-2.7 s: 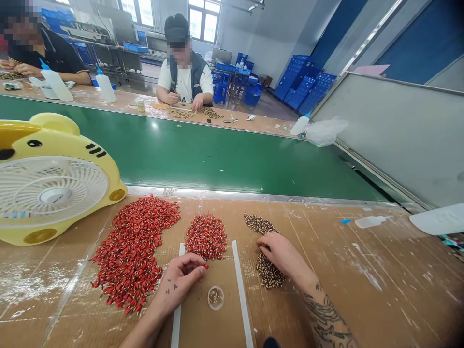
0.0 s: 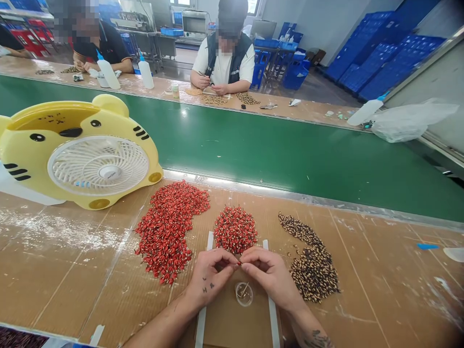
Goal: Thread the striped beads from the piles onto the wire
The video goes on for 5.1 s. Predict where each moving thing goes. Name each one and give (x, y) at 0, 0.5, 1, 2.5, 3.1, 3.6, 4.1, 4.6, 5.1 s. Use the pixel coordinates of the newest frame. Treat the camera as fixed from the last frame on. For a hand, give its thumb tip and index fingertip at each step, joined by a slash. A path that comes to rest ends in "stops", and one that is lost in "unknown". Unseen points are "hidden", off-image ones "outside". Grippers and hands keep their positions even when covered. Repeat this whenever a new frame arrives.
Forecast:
thin wooden stick: (245, 290) (245, 290) (245, 290) (242, 292) (243, 291) (254, 273) (248, 269) (248, 289) (244, 291)
left hand: (234, 266)/(238, 270) (233, 265)/(232, 268) (228, 241)/(231, 243) (235, 261)/(232, 259) (235, 269)/(236, 260) (241, 273)/(237, 268) (239, 273)/(237, 270) (237, 269)/(234, 266) (238, 269)/(235, 264)
right hand: (243, 264)/(242, 269) (238, 262)/(238, 270) (262, 260)/(256, 257) (248, 288)/(252, 297) (247, 287)/(251, 297) (268, 273)/(268, 281) (258, 268)/(260, 278) (260, 280)/(270, 290) (291, 252)/(285, 257)

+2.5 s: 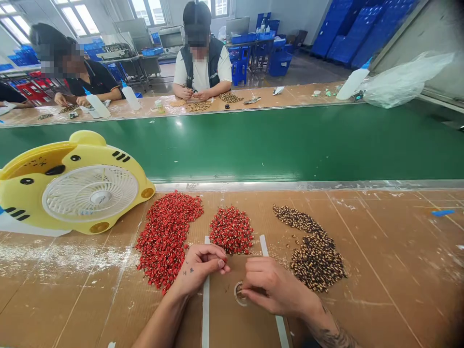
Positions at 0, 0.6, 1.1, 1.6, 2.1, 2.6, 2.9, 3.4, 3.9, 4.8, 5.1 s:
thin wooden stick: (240, 292) (241, 291) (246, 271) (242, 268) (245, 288) (242, 290) stops
left hand: (225, 262)/(224, 261) (227, 270)/(229, 261) (234, 273)/(231, 268) (233, 274)/(231, 271) (231, 270)/(229, 267) (231, 269)/(228, 265) (230, 270)/(228, 266) (228, 266)/(229, 264) (227, 265)/(230, 268) (226, 261)/(231, 263) (210, 242)/(217, 240)
right hand: (243, 287)/(249, 295) (242, 286)/(248, 296) (257, 269)/(258, 277) (249, 266)/(253, 275) (254, 278)/(264, 286) (287, 244)/(282, 250) (284, 242)/(282, 246) (232, 260)/(232, 264) (232, 263)/(230, 266) (233, 260)/(232, 259) (268, 246)/(265, 245)

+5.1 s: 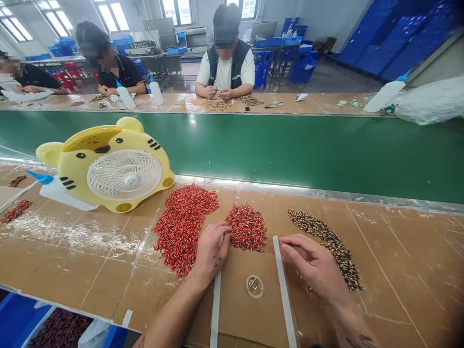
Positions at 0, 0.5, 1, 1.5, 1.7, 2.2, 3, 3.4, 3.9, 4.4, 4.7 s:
thin wooden stick: (254, 283) (254, 283) (254, 285) (253, 286) (253, 282) (263, 268) (254, 260) (252, 260) (254, 283) stops
left hand: (226, 234)/(232, 233) (204, 236)/(207, 243) (235, 250)/(241, 253) (236, 253)/(239, 256) (236, 257)/(240, 256) (241, 262)/(245, 264) (242, 261)/(246, 267) (242, 262)/(245, 267) (242, 257)/(240, 259) stops
right hand: (284, 244)/(280, 243) (263, 282)/(259, 276) (261, 283)/(266, 293) (258, 281)/(264, 291) (259, 279)/(262, 288) (273, 264)/(275, 273) (264, 258)/(263, 266) (263, 258)/(268, 271) (287, 250)/(289, 260) (310, 240)/(303, 243) (284, 247)/(279, 248)

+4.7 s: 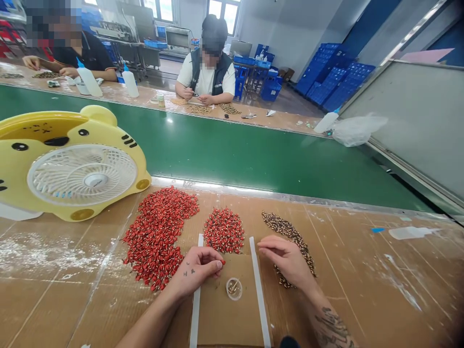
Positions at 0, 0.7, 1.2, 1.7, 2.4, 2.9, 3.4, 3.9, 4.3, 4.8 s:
thin wooden stick: (233, 286) (233, 286) (233, 286) (233, 286) (233, 286) (236, 286) (234, 287) (233, 283) (233, 288) (239, 260)
black and gold striped bead: (258, 247) (225, 257) (224, 257) (225, 262) hidden hidden hidden hidden hidden hidden
left hand: (225, 264)/(223, 266) (220, 260)/(224, 263) (221, 259)/(225, 264) (223, 263)/(226, 271) (206, 235)/(212, 228) (182, 237)/(183, 245) (188, 237)/(186, 244) (200, 236)/(202, 237) (228, 254)/(227, 260) (228, 259)/(229, 262)
right hand: (262, 247)/(257, 249) (227, 259)/(225, 262) (225, 260)/(223, 263) (225, 264)/(227, 268) (247, 253)/(241, 246) (240, 281)/(241, 285) (237, 282)/(240, 284) (237, 279)/(242, 283) (239, 283)/(245, 288) (251, 258)/(253, 267)

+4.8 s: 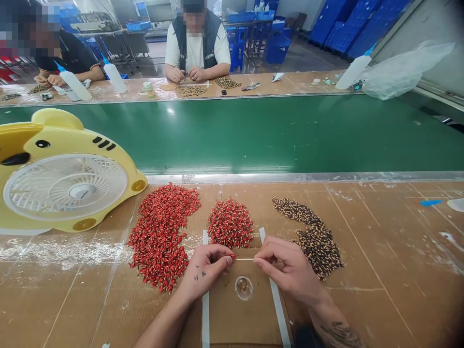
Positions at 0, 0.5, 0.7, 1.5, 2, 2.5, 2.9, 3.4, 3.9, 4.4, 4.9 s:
thin wooden stick: (245, 259) (243, 258) (243, 258) (243, 285) stops
black and gold striped bead: hidden hidden hidden hidden hidden hidden hidden hidden (245, 253) (231, 255) (229, 256)
right hand: (258, 258)/(261, 268) (254, 258)/(257, 267) (251, 257)/(255, 266) (306, 243)/(297, 242) (295, 246)/(290, 252) (288, 248)/(285, 256) (289, 236)/(283, 237) (290, 230)/(284, 234) (247, 255)/(246, 256) (231, 258)/(233, 259) (233, 259)/(227, 265)

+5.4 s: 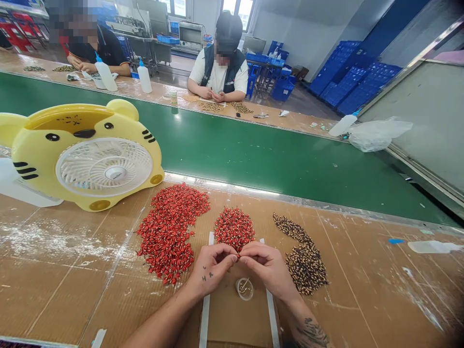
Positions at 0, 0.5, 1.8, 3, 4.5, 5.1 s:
thin wooden stick: (246, 285) (246, 285) (246, 285) (241, 287) (247, 290) (258, 263)
left hand: (236, 256)/(239, 262) (236, 257)/(237, 266) (194, 235)/(196, 242) (212, 244)/(212, 251) (252, 266)/(249, 260) (246, 258)/(248, 259)
right hand: (241, 258)/(239, 260) (238, 259)/(237, 262) (254, 277)/(251, 275) (251, 288)/(252, 291) (255, 283)/(261, 292) (271, 263)/(272, 266)

